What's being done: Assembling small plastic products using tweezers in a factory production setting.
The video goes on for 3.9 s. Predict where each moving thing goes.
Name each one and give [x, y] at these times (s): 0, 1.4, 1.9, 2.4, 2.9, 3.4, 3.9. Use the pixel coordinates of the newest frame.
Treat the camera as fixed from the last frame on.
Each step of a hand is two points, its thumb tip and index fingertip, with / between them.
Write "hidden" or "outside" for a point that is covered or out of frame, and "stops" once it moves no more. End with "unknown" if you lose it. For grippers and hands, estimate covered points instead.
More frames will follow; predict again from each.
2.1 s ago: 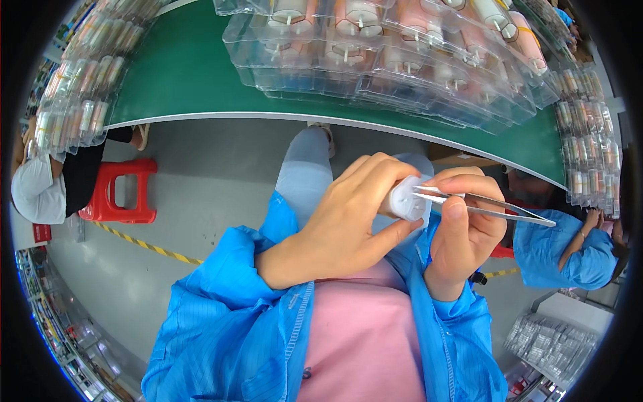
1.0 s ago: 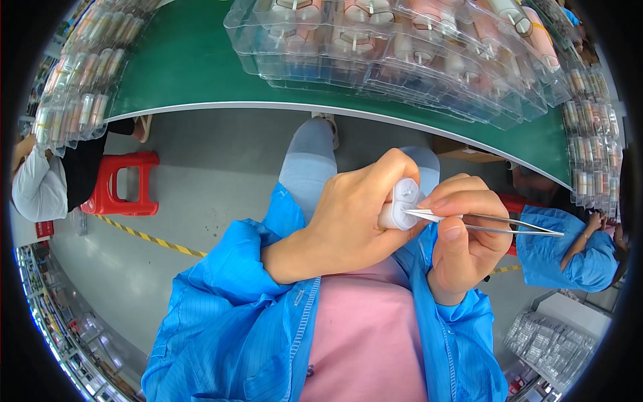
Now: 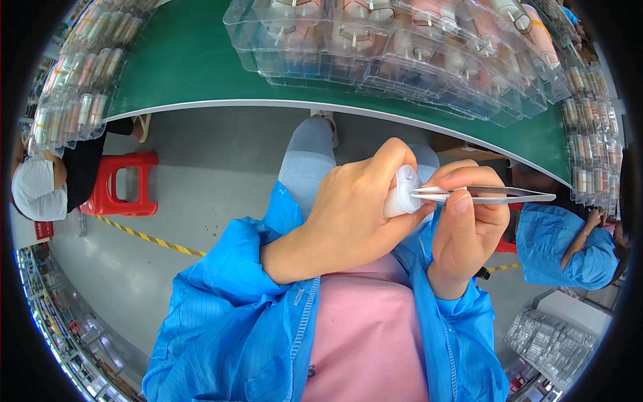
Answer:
bundle of small bottles with white caps: [404, 192] [406, 203] [406, 203] [405, 205] stops
left hand: [421, 208]/[409, 177] [427, 218]/[415, 183] [427, 218]/[415, 184] [420, 222]/[414, 189] [424, 223]/[417, 191] [421, 219]/[412, 191] [422, 229]/[418, 194]

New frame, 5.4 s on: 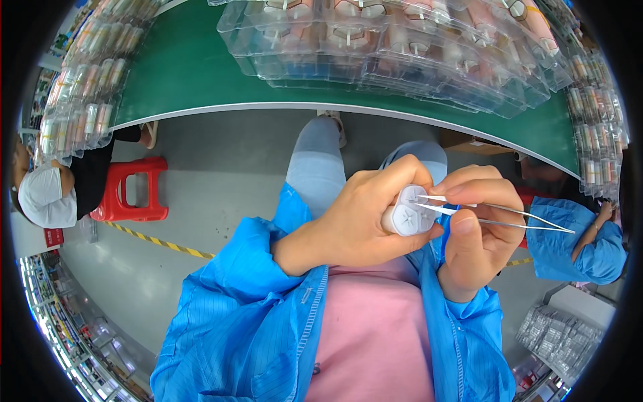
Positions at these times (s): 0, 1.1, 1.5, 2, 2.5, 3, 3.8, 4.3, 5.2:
bundle of small bottles with white caps: [409, 211] [412, 215] [413, 214] [412, 215] [412, 217] [411, 217] [407, 217] [410, 214] [408, 192]
metal tweezers with white tips: [494, 215] [497, 213] [497, 213] [496, 212] [497, 213] [496, 214] [495, 214] [506, 213] [497, 200]
left hand: [434, 234]/[424, 198] [433, 236]/[425, 199] [435, 231]/[427, 197] [433, 230]/[424, 198] [433, 232]/[425, 199] [431, 232]/[424, 200] [420, 224]/[418, 197] [424, 214]/[418, 195] [420, 208]/[416, 170]
right hand: [450, 220]/[455, 194] [446, 214]/[451, 197] [445, 216]/[452, 195] [446, 211]/[452, 197] [447, 214]/[453, 198] [442, 215]/[449, 197] [428, 209]/[440, 197] [458, 212]/[464, 196] [473, 201]/[466, 181]

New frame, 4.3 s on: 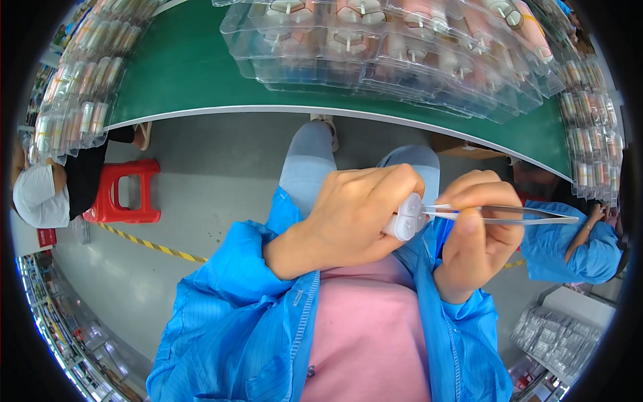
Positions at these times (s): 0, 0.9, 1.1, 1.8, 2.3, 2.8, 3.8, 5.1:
bundle of small bottles with white caps: [404, 217] [402, 195] [403, 195] [402, 203] [401, 204] [399, 201] [400, 201] hidden
metal tweezers with white tips: [499, 214] [490, 202] [487, 197] [482, 185] [483, 189] [478, 208] stops
left hand: [418, 216]/[412, 198] [414, 211]/[410, 174] [410, 215]/[412, 171] [420, 224]/[413, 177] [418, 226]/[414, 187] [423, 218]/[407, 184] [414, 207]/[403, 179] unknown
right hand: [452, 214]/[458, 199] [467, 203]/[459, 184] [462, 200]/[456, 180] [465, 188]/[453, 170] [465, 196]/[453, 175] [442, 210]/[438, 193] [434, 211]/[433, 194] [433, 210]/[435, 196]

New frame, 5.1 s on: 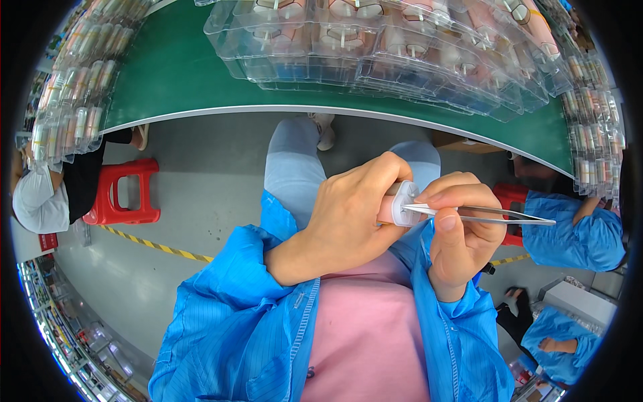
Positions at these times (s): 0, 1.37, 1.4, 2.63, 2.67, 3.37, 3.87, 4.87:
metal tweezers with white tips: [479, 214] [481, 209] [481, 209] [481, 211] [481, 211] [484, 219] [488, 207] [488, 227]
right hand: [433, 214]/[436, 200] [441, 212]/[440, 197] [439, 211]/[439, 196] [438, 213]/[440, 199] [438, 213]/[440, 199] [418, 211]/[430, 199] [418, 207]/[430, 195] [430, 217]/[439, 201]

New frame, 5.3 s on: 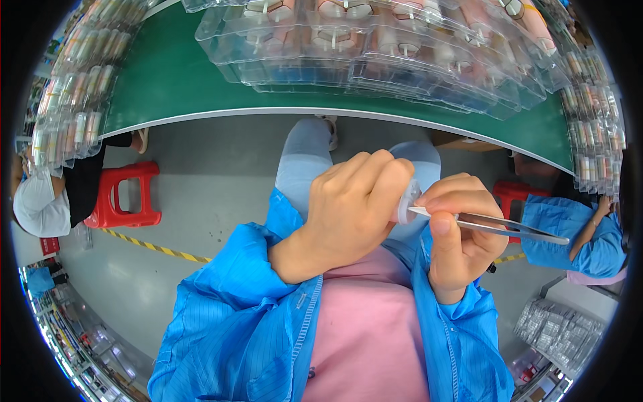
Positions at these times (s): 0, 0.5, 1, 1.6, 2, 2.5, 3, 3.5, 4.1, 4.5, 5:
bundle of small bottles with white caps: [404, 202] [403, 213] [403, 214] [404, 212] [404, 212] [403, 216] [401, 214] [407, 208] [403, 193] [411, 191] [392, 202]
metal tweezers with white tips: [488, 224] [488, 215] [489, 215] [492, 214] [492, 211] [490, 215] [490, 219] [512, 216] [491, 202] [494, 193] [481, 189]
left hand: [403, 190]/[400, 175] [426, 217]/[410, 191] [426, 217]/[410, 190] [425, 214]/[411, 188] [420, 210]/[410, 188] [427, 222]/[412, 196] [405, 213]/[405, 194] [412, 200]/[402, 186] [411, 196]/[405, 173] [415, 218]/[417, 172] [424, 228]/[397, 184]
right hand: [422, 215]/[433, 201] [447, 217]/[449, 196] [445, 212]/[447, 194] [451, 213]/[453, 194] [445, 208]/[448, 194] [442, 213]/[446, 199] [422, 210]/[435, 199] [468, 213]/[470, 196] [460, 201]/[455, 184] [467, 193]/[461, 174] [463, 189]/[449, 171]

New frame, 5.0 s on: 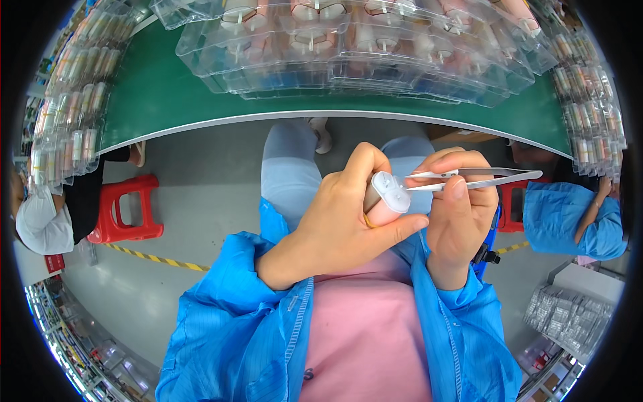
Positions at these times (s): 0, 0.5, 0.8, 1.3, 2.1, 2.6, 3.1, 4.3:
metal tweezers with white tips: [473, 180] [478, 186] [477, 184] [477, 188] [473, 208] [473, 208] [473, 209] [474, 214]
left hand: [419, 223]/[388, 181] [408, 205]/[379, 166] [415, 212]/[399, 163] [418, 221]/[409, 181] [421, 219]/[395, 180] [421, 220]/[395, 179] [420, 219]/[395, 180] [410, 219]/[395, 183]
right hand: [454, 181]/[439, 164] [454, 193]/[441, 175] [454, 191]/[439, 172] [460, 196]/[444, 174] [423, 216]/[424, 194] [422, 214]/[424, 196] [424, 213]/[425, 196] [414, 216]/[421, 202]

